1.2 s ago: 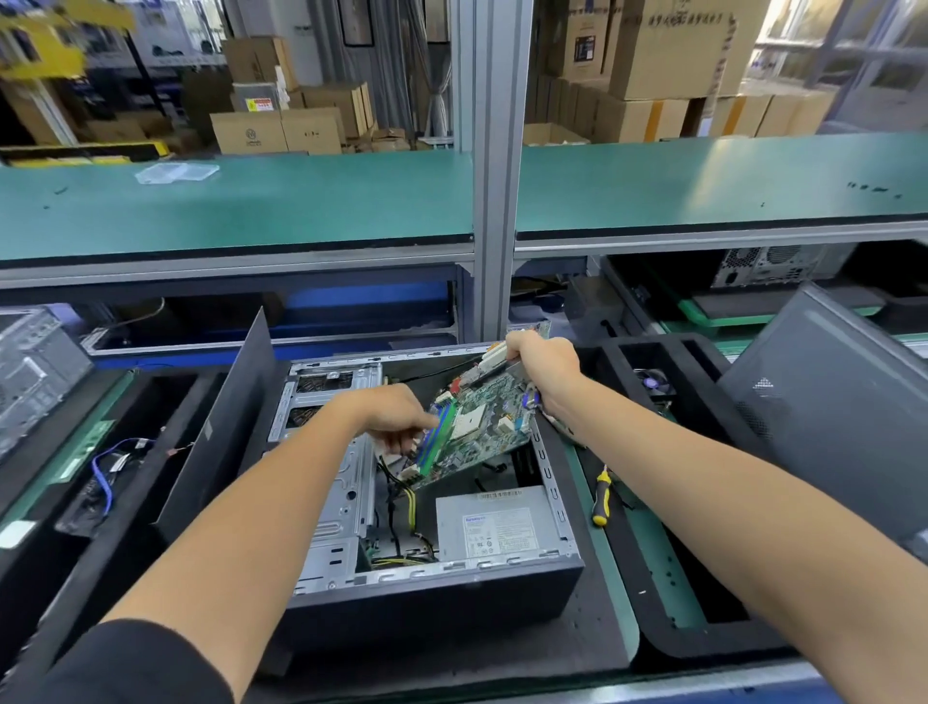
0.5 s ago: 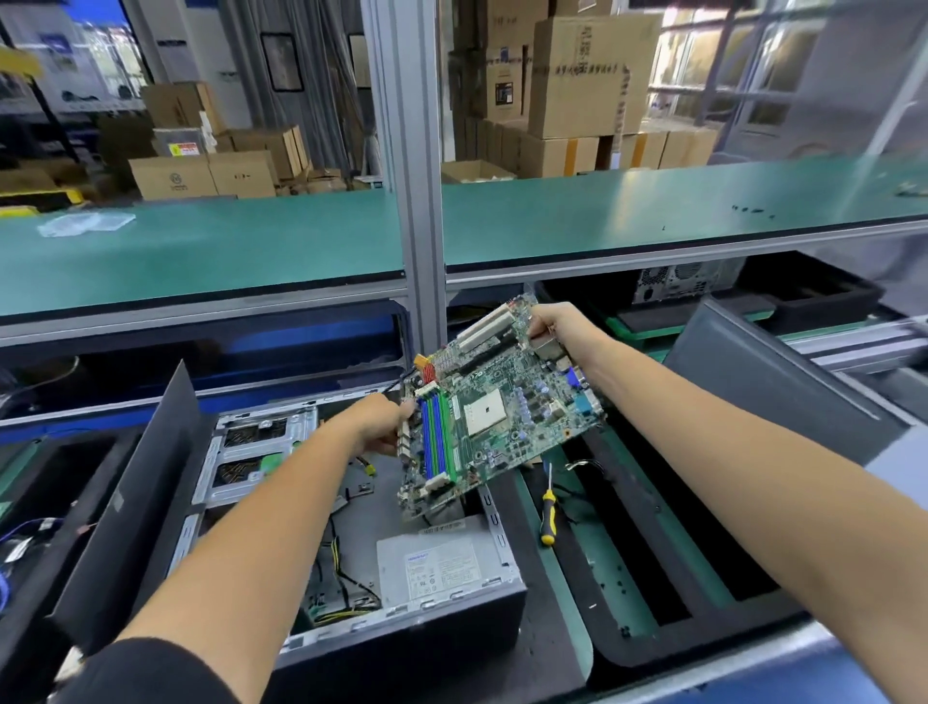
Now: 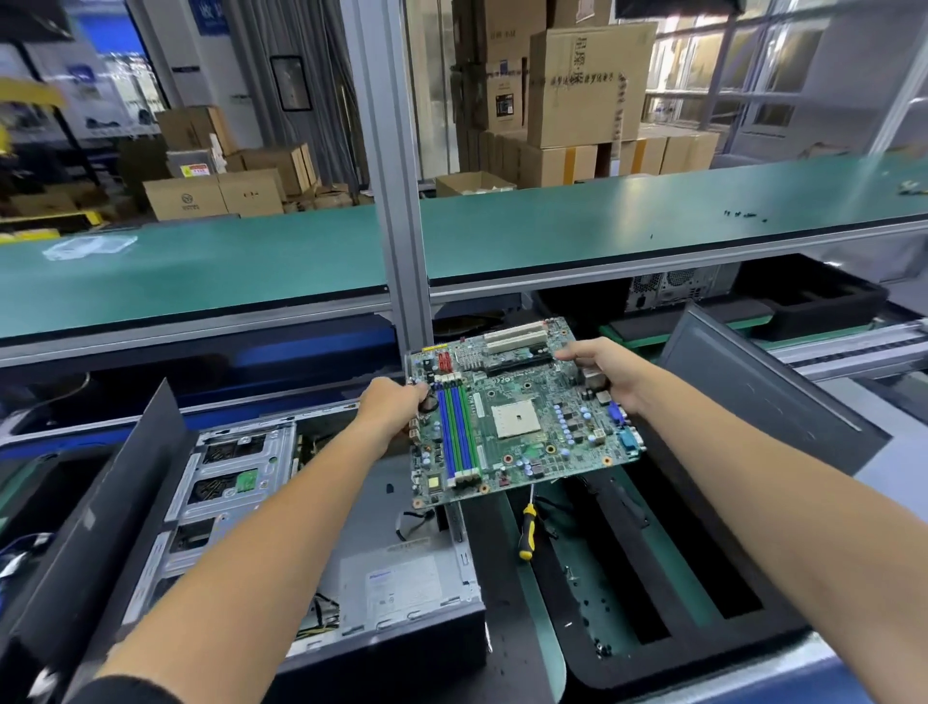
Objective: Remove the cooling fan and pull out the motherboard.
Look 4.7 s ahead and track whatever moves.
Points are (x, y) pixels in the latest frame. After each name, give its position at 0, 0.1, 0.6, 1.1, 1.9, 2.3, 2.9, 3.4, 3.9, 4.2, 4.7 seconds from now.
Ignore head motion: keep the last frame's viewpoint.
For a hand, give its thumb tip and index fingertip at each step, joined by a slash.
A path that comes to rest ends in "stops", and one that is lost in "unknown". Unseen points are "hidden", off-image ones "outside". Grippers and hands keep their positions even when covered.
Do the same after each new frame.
green motherboard: (519, 411) (537, 408) (575, 388) (629, 397) (656, 420) (650, 415) (676, 436) (674, 463) (669, 484) (671, 489) (684, 490)
left hand: (421, 385)/(414, 407) (439, 375)/(428, 398) (495, 343)/(489, 359) (557, 350)/(543, 353) (587, 377)/(584, 366) (583, 375)/(582, 360) (611, 384)/(618, 367) (621, 406)/(634, 389) (618, 429)/(626, 419) (633, 427)/(629, 416) (655, 436)/(643, 425)
right hand: (547, 358)/(548, 352) (567, 355)/(566, 351) (632, 369)/(653, 344) (685, 393)/(703, 368) (708, 427)/(751, 444) (711, 402)/(694, 405) (700, 426)/(722, 412) (701, 462)/(720, 451) (696, 481)/(714, 466) (696, 473)/(696, 472) (717, 463)/(725, 467)

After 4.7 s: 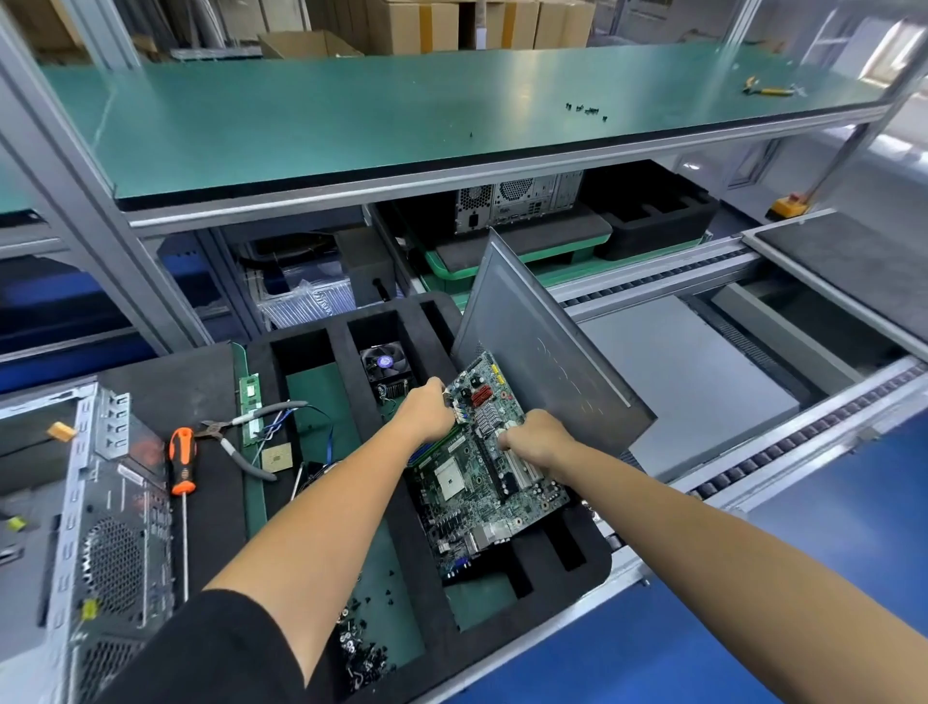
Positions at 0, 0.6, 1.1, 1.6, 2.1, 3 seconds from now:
black cable with orange connector: (22, 446) (22, 446) (22, 446) (22, 446) (22, 446) outside
left hand: (446, 406)/(438, 390) (423, 394)/(425, 387) (279, 402)/(296, 408) (26, 488)/(52, 484) outside outside
right hand: (498, 443)/(509, 444) (448, 414)/(449, 401) (309, 425)/(298, 410) (60, 506)/(35, 500) outside outside

